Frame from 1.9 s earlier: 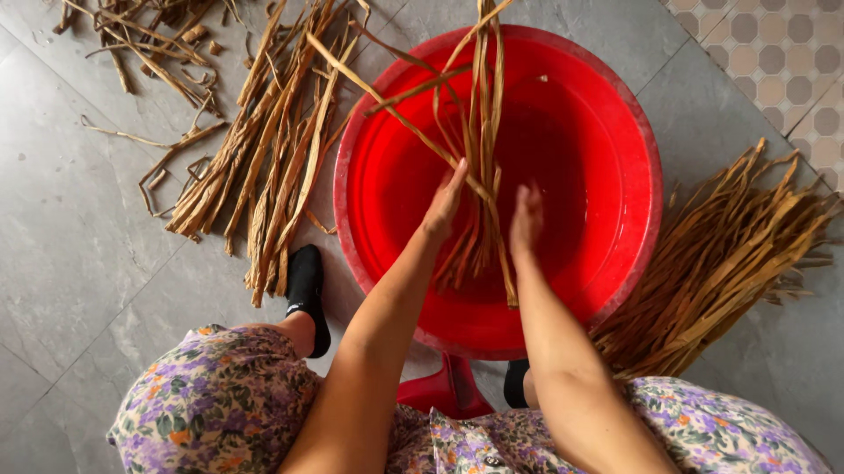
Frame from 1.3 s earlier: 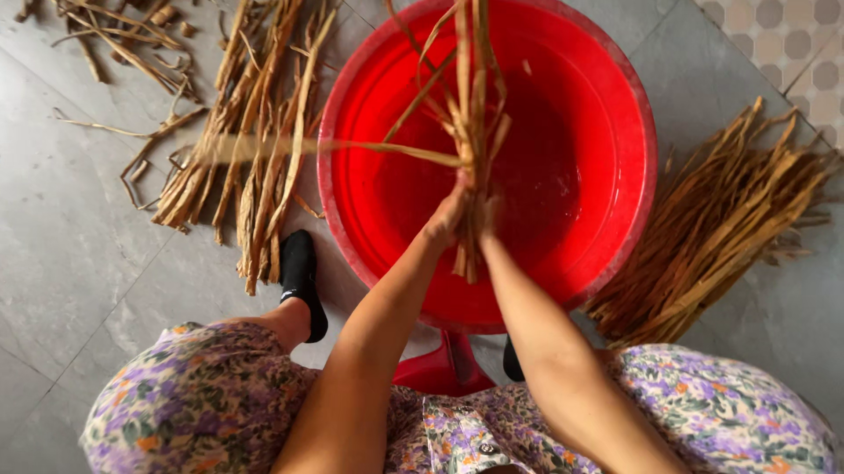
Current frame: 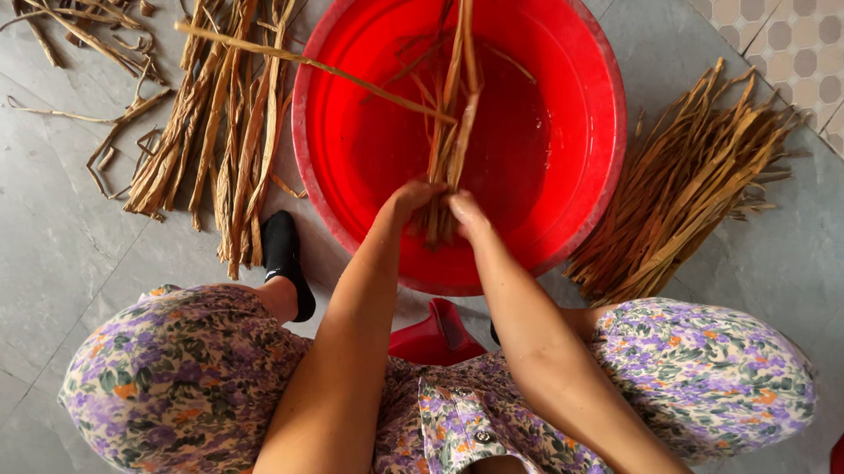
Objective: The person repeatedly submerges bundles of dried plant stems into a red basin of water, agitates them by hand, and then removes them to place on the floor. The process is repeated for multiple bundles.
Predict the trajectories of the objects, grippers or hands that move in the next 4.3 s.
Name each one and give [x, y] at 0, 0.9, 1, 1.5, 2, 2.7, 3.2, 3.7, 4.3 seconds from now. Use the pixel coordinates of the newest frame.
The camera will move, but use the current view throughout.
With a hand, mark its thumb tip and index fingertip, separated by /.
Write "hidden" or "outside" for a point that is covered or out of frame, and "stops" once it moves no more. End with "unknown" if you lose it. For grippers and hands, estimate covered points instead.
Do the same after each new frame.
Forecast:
bundle of dried plant stems: [448, 125] [435, 111] [446, 125] [522, 176] [421, 41] [450, 67] [447, 150] [500, 145] [514, 127]
left hand: [455, 177]/[455, 181] [443, 192]/[434, 185] [452, 212]/[446, 206] [475, 238]/[485, 227] [380, 125]/[361, 99] [408, 173]/[401, 159] [464, 233]/[464, 225] [431, 163]/[412, 146] [428, 206]/[409, 198]
right hand: [432, 195]/[423, 188] [433, 164]/[458, 172] [419, 180]/[435, 177] [515, 143]/[511, 146] [550, 150]/[531, 151] [497, 164]/[503, 173] [445, 178]/[441, 181] [565, 138]/[530, 147] [418, 172]/[413, 184]

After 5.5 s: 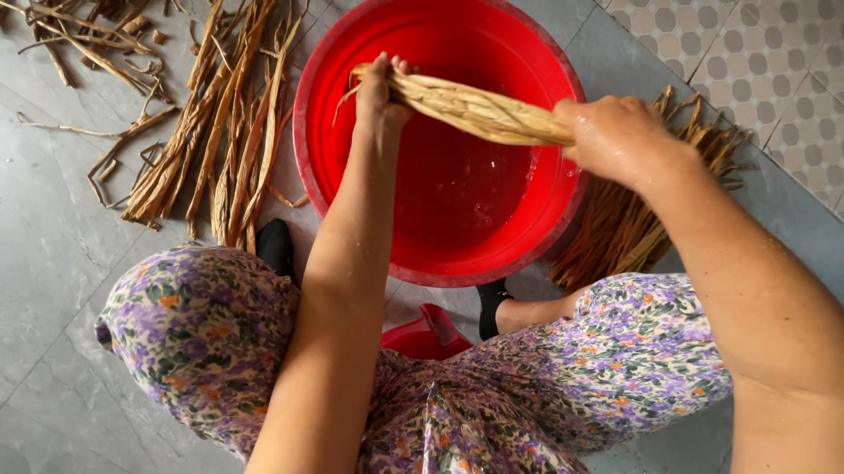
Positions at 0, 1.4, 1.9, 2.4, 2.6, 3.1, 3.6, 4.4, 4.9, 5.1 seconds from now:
bundle of dried plant stems: [475, 112] [442, 108] [737, 87] [796, 209] [683, 215] [658, 182] stops
bundle of dried plant stems: [248, 145] [248, 145] [248, 145] [248, 145] [248, 145] [248, 145] [248, 145] [269, 140] [173, 77] [282, 54]
left hand: [383, 29]/[391, 40] [420, 55]/[428, 61] [368, 63]/[390, 66] [377, 101]/[384, 101] [368, 107]/[374, 106] [327, 68]/[332, 64] [159, 107]/[157, 113] [284, 200]/[273, 197] [211, 97]/[228, 79] [306, 29]/[318, 31]
right hand: [568, 148]/[567, 128] [495, 163]/[513, 142] [681, 53]/[697, 27] [755, 206]/[782, 206] [622, 252]/[646, 256] [660, 216]/[688, 215] [587, 101]/[579, 71] [401, 208]/[394, 197] [411, 179]/[405, 171] [422, 161]/[416, 154]

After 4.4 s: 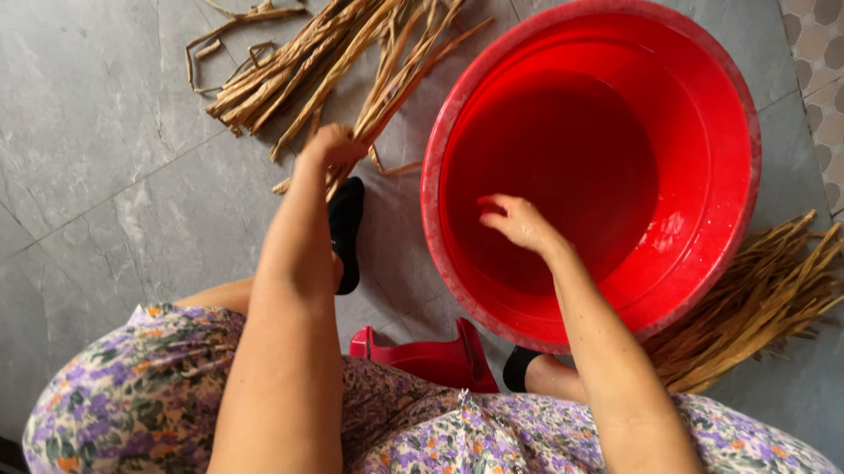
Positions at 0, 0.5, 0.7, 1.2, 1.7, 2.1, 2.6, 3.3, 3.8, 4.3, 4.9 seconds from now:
bundle of dried plant stems: [389, 92] [390, 76] [529, 102] [606, 146] [555, 135] [563, 138] [563, 148] [567, 156] [597, 214] [561, 153] [566, 178]
left hand: [369, 152]/[359, 142] [385, 64]/[409, 47] [550, 54]/[553, 54] [531, 201]/[513, 185] [535, 177]/[539, 194] [512, 175]/[545, 168] [534, 146]/[550, 176] [532, 251]/[516, 233] [549, 278]/[535, 265] [556, 156]/[558, 181] [589, 185]/[580, 181]
right hand: [485, 218]/[481, 200] [512, 196]/[507, 182] [532, 185]/[528, 171] [573, 217]/[571, 214] [522, 177]/[519, 173] [519, 178]/[501, 167] [542, 182]/[528, 166] [522, 187]/[541, 189] [569, 200]/[575, 199] [559, 156]/[539, 167] [575, 167]/[561, 168]

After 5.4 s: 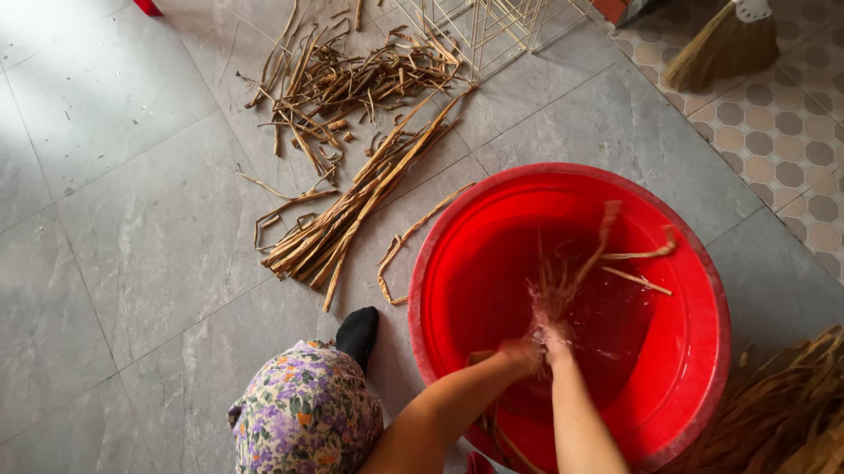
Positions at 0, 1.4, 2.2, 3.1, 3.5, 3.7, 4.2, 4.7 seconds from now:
bundle of dried plant stems: [547, 323] [524, 327] [502, 327] [507, 350] [533, 367] [534, 324] [508, 272] [545, 287]
left hand: [564, 364]/[548, 348] [554, 297]/[545, 297] [526, 260]/[558, 280] [542, 307]/[544, 313] [576, 355]/[559, 351] [590, 279]/[590, 276] [512, 272]/[499, 258] [535, 281]/[554, 292]
right hand: [534, 298]/[538, 298] [570, 306]/[560, 308] [513, 273]/[516, 269] [590, 302]/[587, 307] [574, 296]/[566, 301] [650, 270]/[615, 270] [556, 296]/[557, 301] [543, 292]/[541, 286]

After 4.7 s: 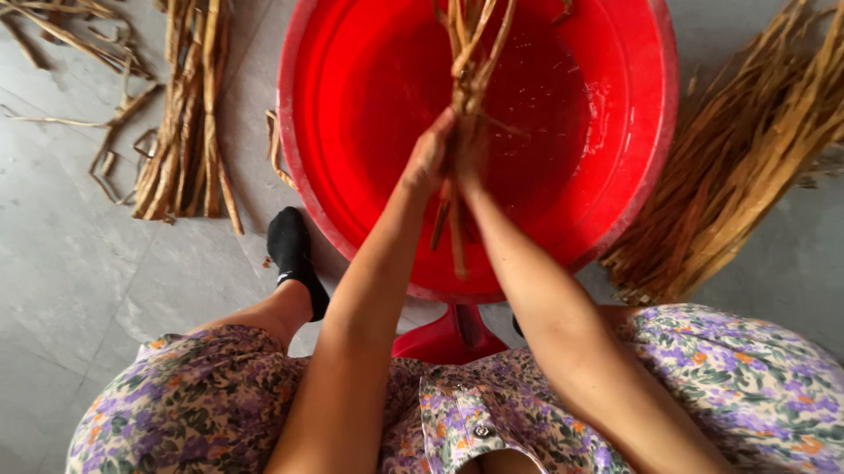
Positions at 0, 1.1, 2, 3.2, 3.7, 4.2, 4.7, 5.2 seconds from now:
bundle of dried plant stems: [464, 99] [442, 126] [430, 124] [436, 129] [452, 123] [499, 101] [422, 121] [688, 121]
left hand: [449, 97]/[477, 100] [406, 99]/[406, 106] [405, 99]/[357, 75] [465, 135]/[462, 133] [467, 146]/[462, 164] [425, 120]/[438, 136] [426, 109]/[438, 118] [374, 72]/[393, 88]
right hand: [463, 106]/[461, 98] [507, 132]/[496, 132] [467, 170]/[466, 164] [435, 178]/[427, 161] [430, 193]/[430, 188] [497, 166]/[503, 163] [481, 195]/[472, 188] [832, 132]/[835, 113]

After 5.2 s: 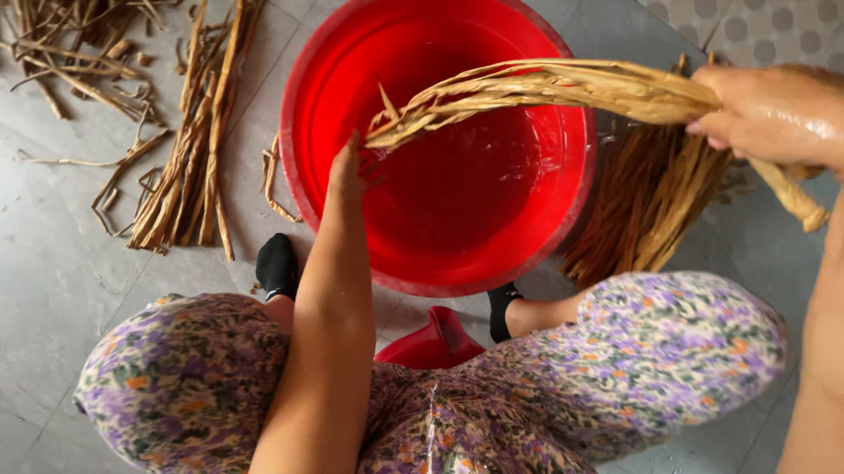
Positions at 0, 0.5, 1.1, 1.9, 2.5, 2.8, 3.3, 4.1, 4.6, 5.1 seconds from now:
bundle of dried plant stems: [580, 86] [826, 184] [679, 206] [656, 182] stops
bundle of dried plant stems: [200, 138] [200, 138] [200, 138] [200, 138] [200, 138] [232, 134] [181, 124] [158, 121] [163, 120] [169, 119]
left hand: [358, 116]/[374, 130] [387, 147]/[389, 152] [376, 156]/[374, 156] [167, 83]/[172, 94] [240, 193]/[165, 167] [248, 190]/[228, 175] [227, 133]/[225, 120] [175, 136]/[168, 133] unknown
right hand: [702, 124]/[702, 114] [789, 173]/[807, 157] [634, 235]/[665, 236] [649, 134]/[671, 117] [541, 153]/[532, 133] [539, 159]/[531, 142] [548, 152]/[539, 137] [555, 162]/[547, 153] [557, 160]/[547, 153] [563, 154]/[555, 147]

